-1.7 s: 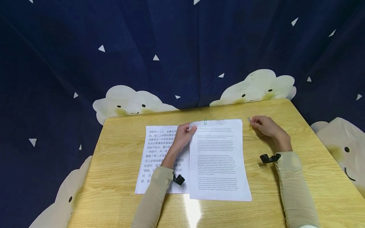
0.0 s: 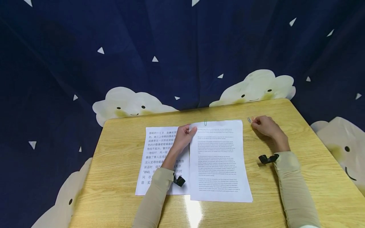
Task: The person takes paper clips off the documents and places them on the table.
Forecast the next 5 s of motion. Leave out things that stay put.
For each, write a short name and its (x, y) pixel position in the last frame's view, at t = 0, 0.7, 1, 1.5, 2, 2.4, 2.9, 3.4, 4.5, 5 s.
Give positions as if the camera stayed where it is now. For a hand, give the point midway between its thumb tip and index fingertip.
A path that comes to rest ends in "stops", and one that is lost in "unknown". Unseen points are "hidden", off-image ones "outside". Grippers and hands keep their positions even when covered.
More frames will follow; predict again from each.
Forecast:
stack of English-text pages: (219, 160) (219, 160) (220, 161) (220, 161) (221, 162) (221, 163) (222, 164) (224, 166) (228, 168) (229, 168)
green paper clip: (205, 124) (205, 124) (205, 124) (205, 124) (205, 124) (205, 124) (205, 124) (205, 124) (205, 124) (215, 125)
left hand: (198, 131) (199, 130) (199, 131) (200, 130) (201, 131) (201, 132) (203, 132) (205, 132) (209, 133) (209, 132)
right hand: (254, 125) (255, 125) (253, 121) (249, 117) (246, 116) (239, 117) (231, 122) (227, 123) (219, 125) (218, 125)

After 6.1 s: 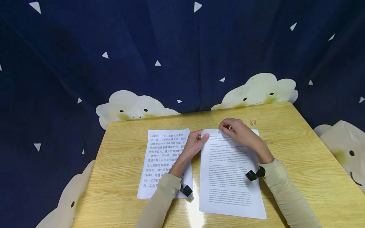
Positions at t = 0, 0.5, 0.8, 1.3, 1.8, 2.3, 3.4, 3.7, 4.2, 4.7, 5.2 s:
stack of English-text pages: (232, 172) (231, 172) (231, 172) (231, 172) (230, 171) (229, 171) (228, 169) (227, 169) (227, 169) (226, 168) (224, 166)
green paper clip: (219, 130) (219, 130) (219, 130) (219, 130) (217, 129) (217, 128) (220, 127) (221, 127) (223, 125) (225, 125) (227, 123)
left hand: (212, 135) (212, 135) (212, 135) (212, 135) (211, 134) (211, 134) (209, 134) (209, 134) (208, 134) (206, 134) (204, 134)
right hand: (220, 129) (220, 129) (221, 129) (221, 129) (220, 128) (220, 128) (223, 127) (224, 126) (226, 125) (227, 124) (230, 122)

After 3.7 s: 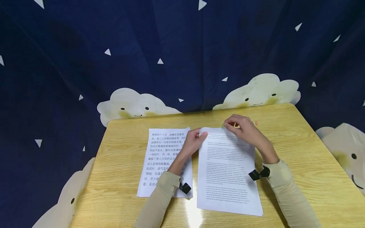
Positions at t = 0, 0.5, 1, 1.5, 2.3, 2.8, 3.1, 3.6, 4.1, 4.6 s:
stack of English-text pages: (228, 170) (228, 169) (227, 168) (225, 166) (222, 161) stops
green paper clip: (223, 127) (225, 125) (227, 125) (229, 123) (247, 118) (252, 122) (253, 124) (259, 127) (260, 130) (260, 130)
left hand: (210, 134) (209, 134) (207, 134) (205, 134) (200, 131) stops
right hand: (225, 126) (227, 125) (229, 124) (232, 123) (249, 118) (254, 120) (255, 121) (260, 124) (262, 128) (262, 129)

